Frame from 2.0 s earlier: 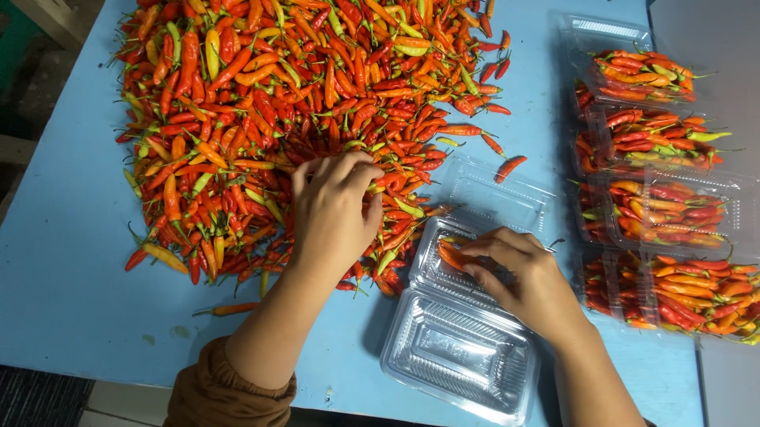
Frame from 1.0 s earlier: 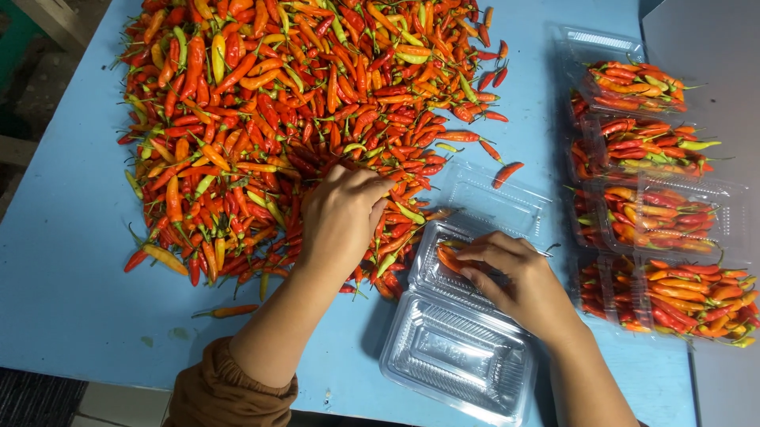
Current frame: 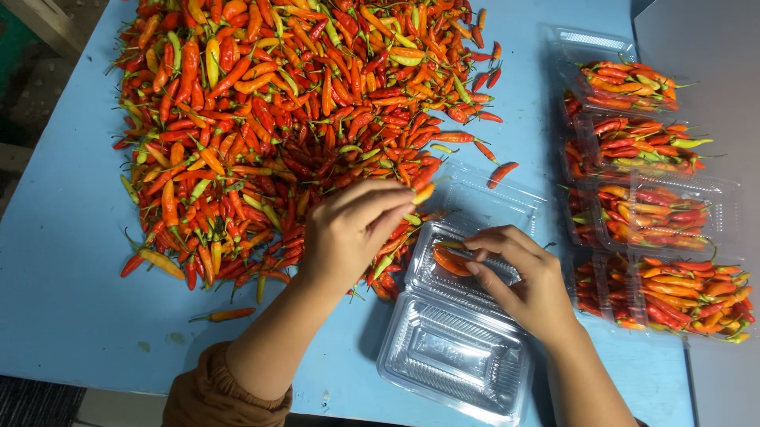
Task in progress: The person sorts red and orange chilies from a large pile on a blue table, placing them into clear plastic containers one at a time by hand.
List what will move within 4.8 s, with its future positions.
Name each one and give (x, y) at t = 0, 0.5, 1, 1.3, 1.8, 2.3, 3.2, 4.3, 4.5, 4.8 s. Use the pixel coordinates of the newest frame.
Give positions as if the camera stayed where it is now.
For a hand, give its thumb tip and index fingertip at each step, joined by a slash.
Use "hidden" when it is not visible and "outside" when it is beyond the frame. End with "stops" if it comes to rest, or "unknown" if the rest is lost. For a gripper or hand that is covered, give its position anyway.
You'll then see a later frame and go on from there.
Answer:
small orange chili: (423, 193) (450, 228) (470, 253) (460, 246) (460, 246) (460, 246) (460, 246) hidden hidden hidden
short red chili: hidden (493, 257) (522, 239) (480, 269) (492, 254) (467, 254) hidden hidden hidden hidden
left hand: (408, 201)/(414, 194) (465, 262)/(468, 265) (442, 259)/(444, 251) (434, 260)/(435, 254) (437, 238)/(437, 242) (449, 246)/(452, 239) (469, 278)/(510, 259) (455, 271)/(455, 268) (441, 262)/(454, 264) (448, 282)/(453, 283)
right hand: (470, 264)/(464, 243) (473, 268)/(469, 250) (503, 251)/(508, 225) (469, 280)/(459, 263) (491, 274)/(499, 256) (478, 261)/(474, 249) (477, 264)/(470, 253) (470, 290)/(464, 282) (463, 289)/(460, 283) (479, 266)/(474, 262)

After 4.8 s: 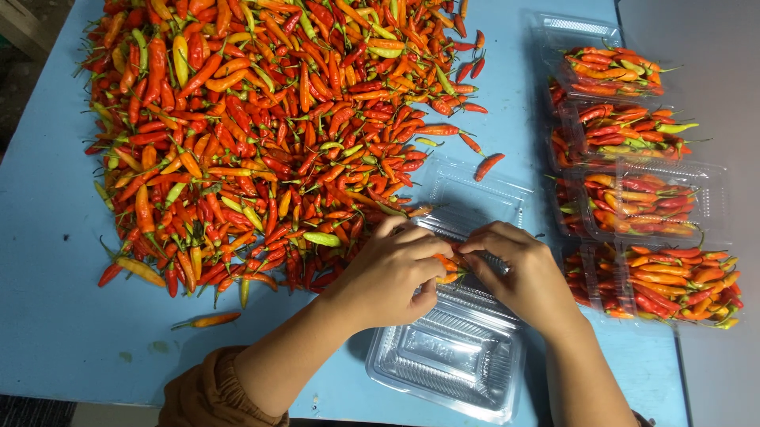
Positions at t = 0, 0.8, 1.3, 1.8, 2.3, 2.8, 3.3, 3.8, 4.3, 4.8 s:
handful of red, orange and green chilies: hidden hidden hidden hidden hidden (387, 205) (471, 251) (512, 259) (491, 254) (494, 257)
left hand: (434, 280)/(440, 280) (446, 268)/(427, 267) (234, 167)/(269, 153) (216, 161)/(257, 154) (213, 165)/(257, 159) (283, 172)/(316, 157) (440, 259)/(434, 214) (433, 269)/(436, 268) (427, 290)/(429, 291) (429, 273)/(424, 281)
right hand: (465, 261)/(460, 258) (457, 259)/(444, 248) (320, 281)/(308, 231) (296, 217)/(303, 216) (314, 215)/(314, 216) (360, 193)/(364, 178) (455, 234)/(453, 223) (497, 238)/(493, 232) (479, 236)/(477, 230) (480, 242)/(479, 232)

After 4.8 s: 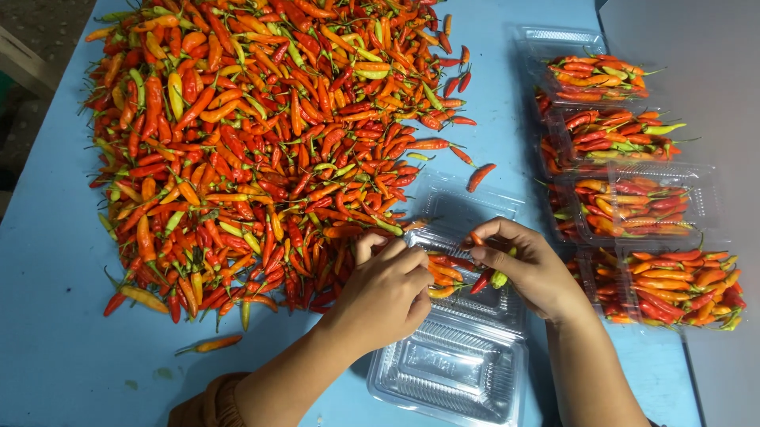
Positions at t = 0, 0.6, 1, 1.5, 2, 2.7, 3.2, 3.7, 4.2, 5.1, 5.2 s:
handful of red, orange and green chilies: (488, 267) (481, 272) (469, 277) (484, 262) (460, 272) (490, 260) (467, 260) (456, 264) (451, 264) (446, 258) (445, 261)
left hand: (422, 286)/(418, 294) (439, 283)/(448, 263) (441, 299)/(446, 284) (422, 289)/(433, 297) (440, 293)/(439, 272) (410, 281)/(420, 290) (423, 290)/(442, 294) (413, 274)/(440, 264) (421, 270)/(436, 263) (432, 268)/(436, 251) (441, 274)/(440, 257)
right hand: (474, 252)/(472, 242) (457, 277)/(457, 255) (449, 289)/(450, 273) (466, 261)/(468, 249) (438, 276)/(444, 264) (467, 257)/(482, 255) (457, 271)/(458, 250) (455, 285)/(451, 246) (441, 291)/(437, 256) (465, 265)/(450, 239) (461, 273)/(447, 246)

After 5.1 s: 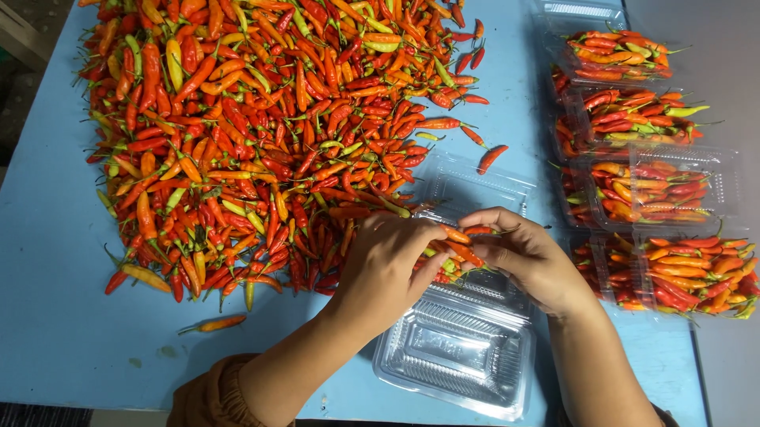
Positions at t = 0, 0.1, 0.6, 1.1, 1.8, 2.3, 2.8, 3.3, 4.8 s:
handful of red, orange and green chilies: (462, 242) (460, 245) (466, 243) (479, 230) (472, 248) (440, 249) stops
slender red chili: hidden hidden (406, 178) (412, 170) (422, 178) stops
left hand: (444, 252)/(448, 235) (453, 259)/(452, 242) (444, 255)/(448, 249) (398, 207)/(404, 169) (425, 257)/(448, 248) (424, 246)/(440, 238) (403, 225)/(424, 214) (362, 195)/(388, 183) (267, 195)/(281, 183)
right hand: (476, 250)/(462, 223) (471, 258)/(458, 230) (471, 249)/(467, 236) (478, 238)/(479, 226) (459, 260)/(452, 242) (465, 245)/(470, 230) (453, 248)/(444, 239) (457, 253)/(450, 245) (315, 202)/(313, 202)

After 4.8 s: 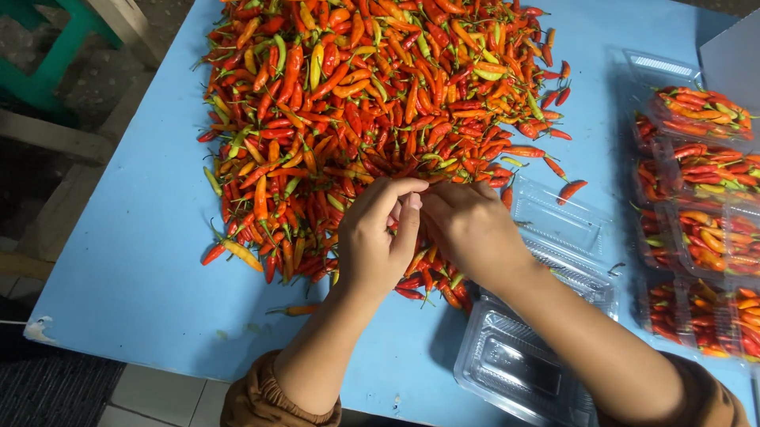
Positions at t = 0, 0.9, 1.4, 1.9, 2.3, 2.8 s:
small bunch of orange chilies: hidden hidden (421, 234) (500, 226) (527, 242) (577, 257)
left hand: (414, 195)/(426, 185) (409, 193)/(426, 188) (408, 190)/(422, 185) (425, 259)/(418, 244) (419, 268)/(423, 239) (417, 248)/(420, 232)
right hand: (428, 208)/(424, 207) (437, 236)/(430, 251) (406, 239)/(403, 240) (505, 219)/(486, 224) (537, 235)/(517, 235) (589, 258)/(563, 248)

